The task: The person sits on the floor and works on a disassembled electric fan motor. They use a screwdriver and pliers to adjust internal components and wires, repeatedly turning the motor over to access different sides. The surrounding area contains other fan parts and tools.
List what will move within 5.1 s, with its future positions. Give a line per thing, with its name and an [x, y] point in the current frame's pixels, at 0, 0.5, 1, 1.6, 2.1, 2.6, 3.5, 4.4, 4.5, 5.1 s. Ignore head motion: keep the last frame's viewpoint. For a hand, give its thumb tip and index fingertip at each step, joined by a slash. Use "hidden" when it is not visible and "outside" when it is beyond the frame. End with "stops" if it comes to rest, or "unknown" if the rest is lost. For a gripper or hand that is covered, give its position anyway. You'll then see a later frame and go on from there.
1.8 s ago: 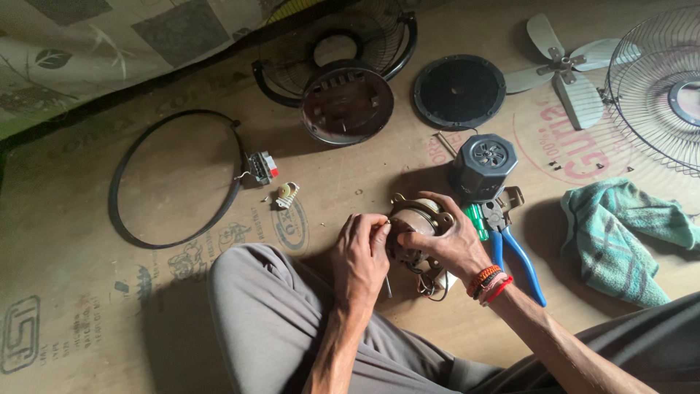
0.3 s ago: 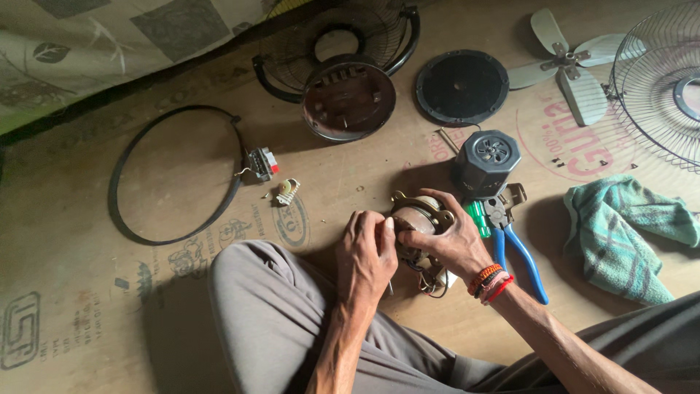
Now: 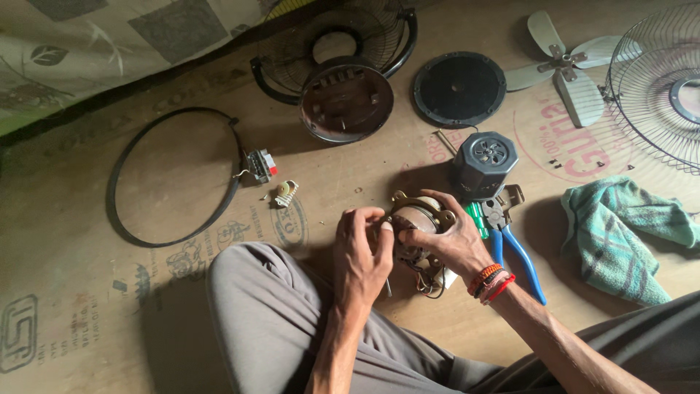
left hand: [386, 225]/[379, 213] [384, 216]/[408, 207] [372, 205]/[397, 204] [380, 195]/[412, 209] [406, 224]/[398, 204] [405, 250]/[385, 207] [456, 273]/[405, 200] [360, 211]/[385, 207] [370, 205]/[391, 208] [389, 197]/[400, 196]
right hand: [406, 239]/[423, 192] [432, 254]/[437, 170] [466, 251]/[442, 191] [462, 217]/[439, 201] [428, 285]/[448, 187] [443, 278]/[449, 195] [448, 294]/[453, 205] [421, 285]/[442, 196] [423, 281]/[445, 196] [436, 286]/[454, 195]

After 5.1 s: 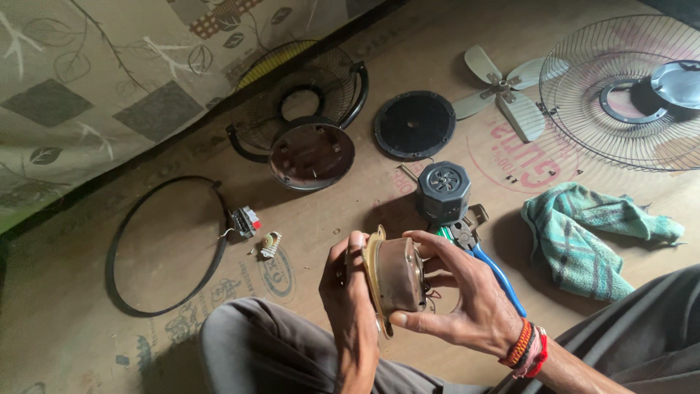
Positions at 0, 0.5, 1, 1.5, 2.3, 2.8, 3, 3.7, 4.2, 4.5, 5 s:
metal fan motor with wires: [388, 276] [394, 284] [396, 269] [393, 276] [397, 278] [375, 276] [372, 285] [364, 274] [370, 275] stops
left hand: [351, 242]/[364, 237] [362, 249]/[370, 243] [371, 236]/[374, 232] [366, 238]/[374, 242] [361, 238]/[380, 253] [334, 263]/[368, 254] [334, 265]/[368, 259] [328, 261]/[371, 256] [330, 263]/[372, 260] stops
right hand: [399, 323]/[408, 232] [409, 331]/[409, 239] [410, 315]/[410, 231] [405, 321]/[401, 238] [407, 310]/[401, 236] [396, 317]/[398, 246] [387, 320]/[394, 252] [385, 317]/[390, 246] [385, 315]/[393, 246] stops

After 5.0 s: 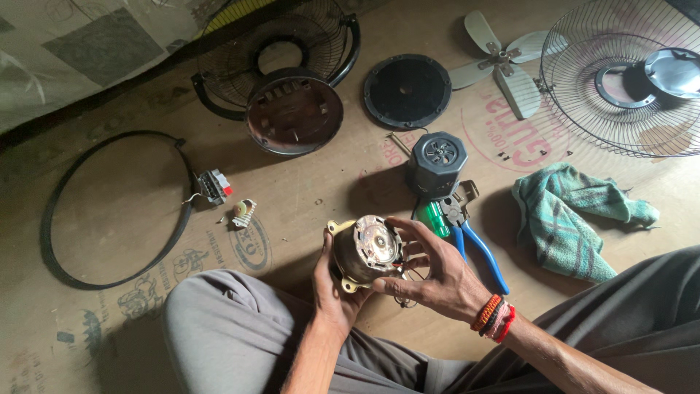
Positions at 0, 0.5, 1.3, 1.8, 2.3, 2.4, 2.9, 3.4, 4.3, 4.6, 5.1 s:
metal fan motor with wires: [364, 251] [373, 252] [395, 237] [393, 239] [382, 240] [381, 241] [376, 241] [382, 249] stops
left hand: [322, 234]/[360, 230] [338, 234]/[362, 227] [357, 258]/[357, 227] [363, 244]/[360, 226] [375, 250]/[359, 223] [373, 250]/[357, 225] [365, 245]/[358, 226] stops
right hand: [379, 291]/[389, 221] [382, 286]/[394, 220] [416, 251]/[402, 222] [418, 248]/[407, 216] [394, 265]/[413, 223] [393, 267]/[413, 225] [400, 247]/[409, 221] [407, 234]/[416, 224] stops

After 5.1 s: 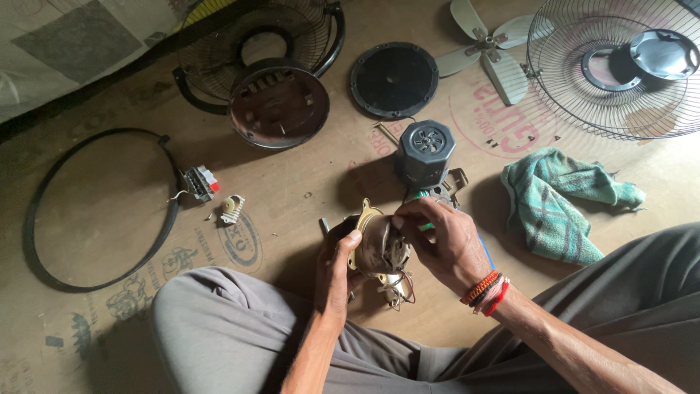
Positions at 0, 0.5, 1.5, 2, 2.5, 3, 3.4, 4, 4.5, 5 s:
left hand: [352, 234]/[359, 225] [352, 238]/[352, 216] [356, 240]/[352, 209] [353, 241]/[349, 212] [354, 238]/[350, 209] [358, 238]/[352, 210] [358, 238]/[352, 208] [360, 237]/[354, 206] [361, 233]/[353, 203] [371, 239]/[364, 209]
right hand: [403, 224]/[401, 213] [403, 228]/[400, 214] [396, 225]/[402, 213] [397, 226]/[399, 209] [402, 230]/[397, 207] [407, 226]/[401, 213] [402, 224]/[402, 215] [400, 221]/[406, 215] [377, 271]/[392, 207] [398, 266]/[397, 209]

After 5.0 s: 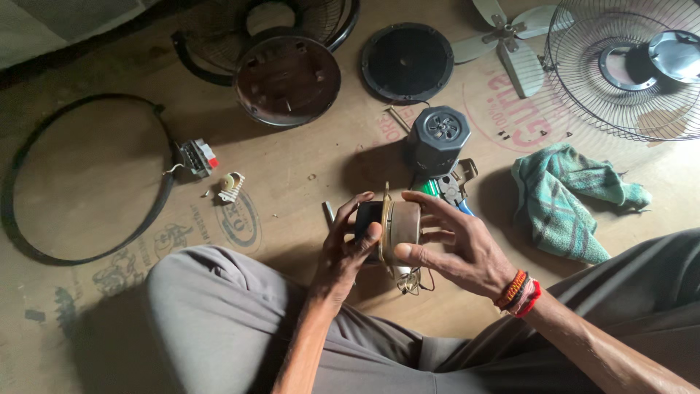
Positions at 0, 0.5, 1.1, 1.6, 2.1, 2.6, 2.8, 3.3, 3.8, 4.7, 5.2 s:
metal fan motor with wires: [388, 230] [390, 234] [391, 235] [403, 221] [411, 219] [420, 221] [425, 222] [425, 223] [422, 226] [410, 219] [410, 220]
left hand: [378, 226]/[369, 195] [384, 234]/[371, 199] [383, 236]/[373, 204] [373, 226]/[369, 191] [393, 245]/[374, 188] [392, 244]/[381, 190] [393, 248]/[386, 194] [393, 247]/[386, 195] [404, 226]/[397, 214] [435, 249]/[386, 186] [437, 251]/[385, 185]
right hand: [406, 256]/[405, 197] [403, 270]/[404, 201] [402, 271]/[406, 204] [427, 209]/[415, 186] [449, 189]/[428, 210] [460, 184]/[426, 218] [468, 196]/[430, 222] [465, 189]/[429, 231] [456, 194]/[413, 211] [441, 190]/[410, 203] [441, 190]/[411, 207]

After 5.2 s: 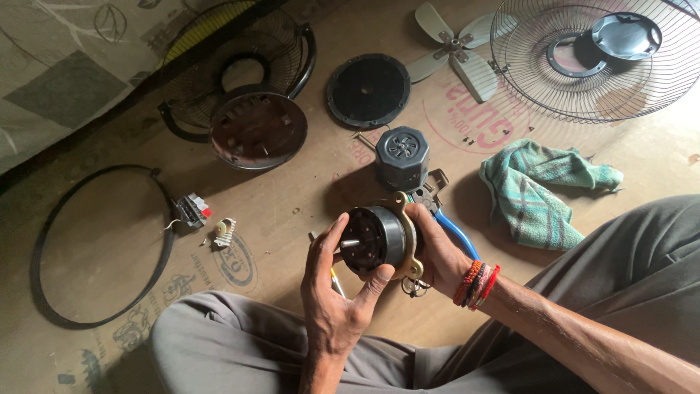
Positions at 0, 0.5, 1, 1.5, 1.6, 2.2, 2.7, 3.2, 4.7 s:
metal fan motor with wires: [378, 241] [358, 239] [353, 242] [352, 242] [352, 242] [354, 244] [352, 243] [334, 251] [347, 266]
left hand: [395, 268]/[343, 215] [326, 253]/[337, 234] [318, 248]/[335, 238] [319, 248]/[336, 239] [320, 247]/[338, 240] [320, 248]/[336, 244] [318, 247]/[333, 232] [294, 260]/[324, 241] [316, 247]/[321, 230]
right hand: [408, 208]/[386, 227] [385, 220]/[379, 223] [380, 227]/[378, 226] [380, 229]/[377, 226] [379, 229]/[377, 227] [379, 229]/[377, 227] [373, 244]/[375, 227] [363, 269]/[356, 222] [374, 250]/[373, 236]

